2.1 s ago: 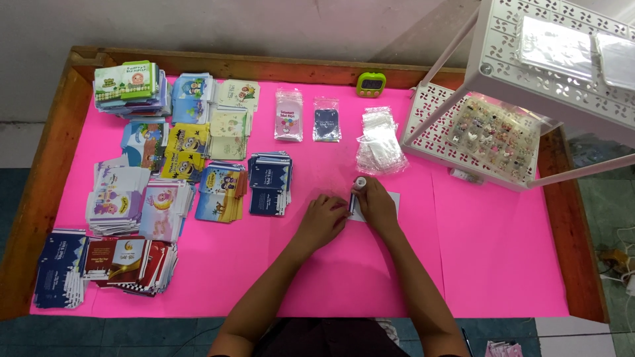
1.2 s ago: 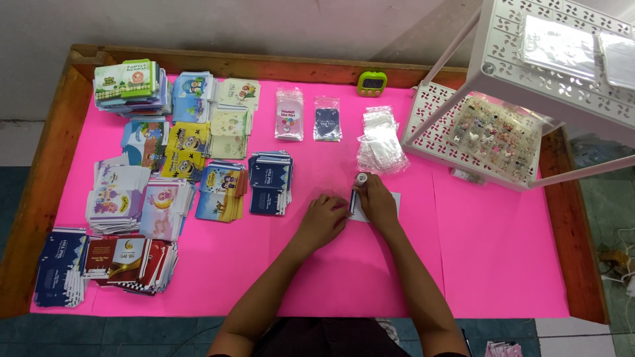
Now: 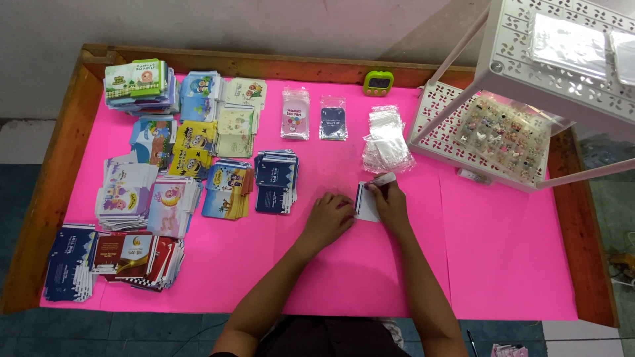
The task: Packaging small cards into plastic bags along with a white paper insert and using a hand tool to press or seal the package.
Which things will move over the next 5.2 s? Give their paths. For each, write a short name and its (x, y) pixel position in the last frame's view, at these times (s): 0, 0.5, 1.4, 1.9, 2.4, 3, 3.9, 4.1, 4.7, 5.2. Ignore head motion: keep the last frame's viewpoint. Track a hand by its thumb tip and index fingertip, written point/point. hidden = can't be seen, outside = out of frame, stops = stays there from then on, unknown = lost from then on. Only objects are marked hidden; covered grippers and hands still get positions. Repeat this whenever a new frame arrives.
white glue stick: (383, 180) (391, 178) (407, 176) (385, 167) (372, 169) (352, 178) (339, 186) (338, 174) (337, 183) (342, 172)
navy and white paper envelope: (371, 203) (373, 201) (378, 203) (362, 197) (352, 191) (346, 193) (358, 189) (355, 195) stops
left hand: (352, 218)/(351, 213) (358, 216)/(361, 203) (357, 219)/(356, 204) (356, 218)/(357, 201) (350, 210)/(350, 195) (334, 200)/(334, 199) (330, 216)/(330, 211) stops
right hand: (371, 184)/(376, 182) (379, 180)/(379, 177) (398, 181)/(401, 172) (372, 171)/(376, 167) (357, 173)/(363, 167) (340, 185)/(346, 176) (333, 195)/(337, 185) (334, 181)/(338, 172) (330, 193)/(335, 185) (332, 180)/(335, 172)

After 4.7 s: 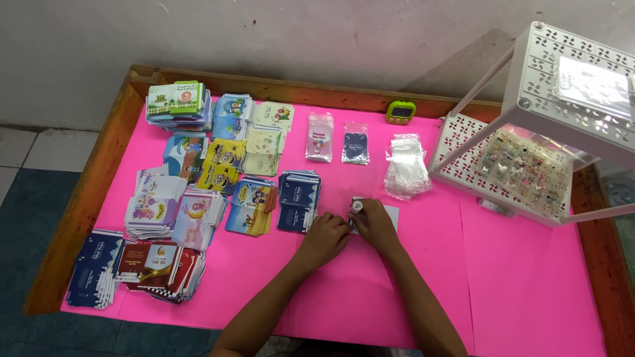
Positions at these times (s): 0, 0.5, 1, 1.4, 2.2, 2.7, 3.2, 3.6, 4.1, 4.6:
white glue stick: (356, 207) (361, 197) (357, 208) (361, 193) (358, 194) (354, 216) (359, 191) (355, 209) (357, 205) (354, 222)
right hand: (348, 217)/(354, 208) (352, 204)/(355, 196) (349, 214)/(351, 204) (351, 201)/(358, 194) (351, 201)/(354, 191) (349, 224)/(350, 215) (352, 199)/(355, 190) (349, 218)/(352, 208) (351, 213)/(354, 205) (352, 229)/(349, 221)

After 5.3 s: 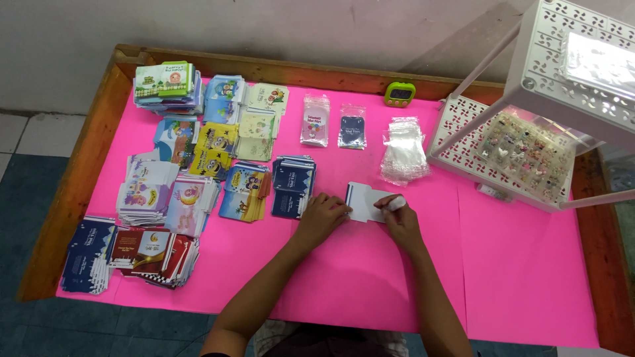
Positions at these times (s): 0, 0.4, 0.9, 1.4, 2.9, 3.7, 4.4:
white glue stick: (395, 204) (374, 216) (371, 220) (368, 212) (373, 208) (373, 205) (357, 208)
navy and white paper envelope: (370, 203) (369, 201) (368, 198) (362, 193) (367, 196) stops
right hand: (384, 210)/(383, 205) (366, 225)/(373, 215) (369, 217)/(372, 217) (367, 209)/(368, 209) (363, 213)/(366, 204) (368, 213)/(366, 204) (351, 214)/(350, 206)

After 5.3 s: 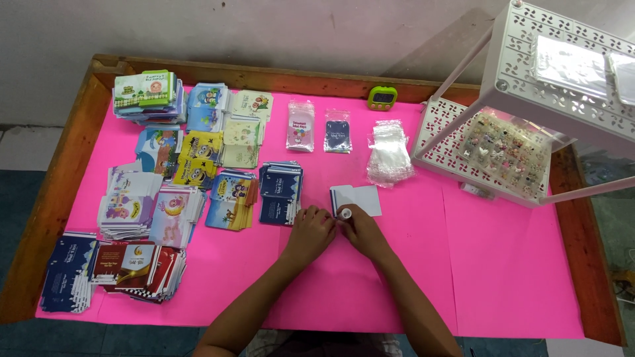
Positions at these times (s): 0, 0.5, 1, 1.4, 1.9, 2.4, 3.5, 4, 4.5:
white glue stick: (345, 214) (352, 212) (334, 192) (337, 203) (335, 186) (337, 202) (336, 181) (335, 190) (346, 183)
left hand: (336, 224)/(330, 223) (333, 225)/(330, 224) (332, 227)/(330, 226) (332, 229)/(331, 230) (334, 232)/(333, 234) (340, 242)/(342, 221) stops
right hand: (340, 221)/(337, 212) (344, 220)/(344, 211) (330, 200)/(329, 190) (333, 209)/(331, 200) (326, 194)/(328, 186) (335, 208)/(332, 206) (328, 189)/(332, 188) (331, 196)/(330, 191) (332, 193)/(337, 186)

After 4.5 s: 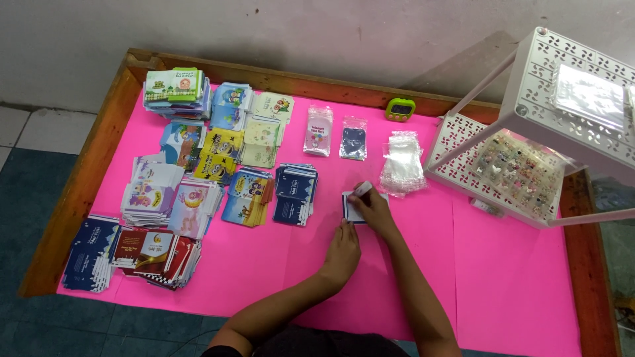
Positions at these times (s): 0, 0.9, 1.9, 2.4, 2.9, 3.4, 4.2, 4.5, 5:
white glue stick: (362, 189) (370, 215) (359, 222) (379, 219) (405, 213) (406, 212) (386, 216) (388, 207) (384, 203)
left hand: (351, 245)/(353, 229) (341, 235)/(347, 228) (339, 234)/(346, 228) (340, 234)/(345, 229) (346, 233)/(358, 225) (352, 236)/(364, 223) (345, 234)/(353, 224) (340, 233)/(350, 223) (341, 232)/(349, 222)
right hand: (348, 198)/(353, 191) (358, 221)/(362, 214) (352, 226)/(352, 220) (370, 224)/(373, 218) (399, 215)/(394, 210) (399, 213)/(395, 210) (379, 219)/(378, 222) (379, 210)/(379, 215) (373, 207)/(377, 210)

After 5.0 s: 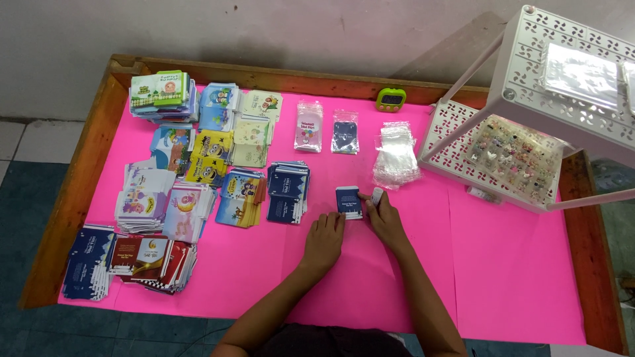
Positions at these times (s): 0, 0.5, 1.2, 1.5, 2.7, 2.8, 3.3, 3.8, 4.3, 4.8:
white glue stick: (376, 196) (379, 212) (380, 198) (380, 197) (375, 207) (374, 210) (365, 225) (364, 233) (391, 219) (404, 196)
left hand: (335, 227)/(342, 217) (339, 230)/(344, 217) (345, 228)/(355, 216) (343, 228)/(353, 216) (347, 227)/(355, 210) (347, 227)/(356, 205) (348, 228)/(358, 203) (348, 230)/(359, 203) (347, 227)/(355, 211) (357, 226)/(352, 216)
right hand: (365, 201)/(369, 204) (367, 214)/(372, 217) (369, 203)/(373, 204) (368, 202)/(372, 203) (365, 210)/(369, 207) (363, 213)/(368, 211) (360, 230)/(365, 227) (362, 238)/(366, 234) (382, 223)/(379, 225) (401, 201)/(397, 197)

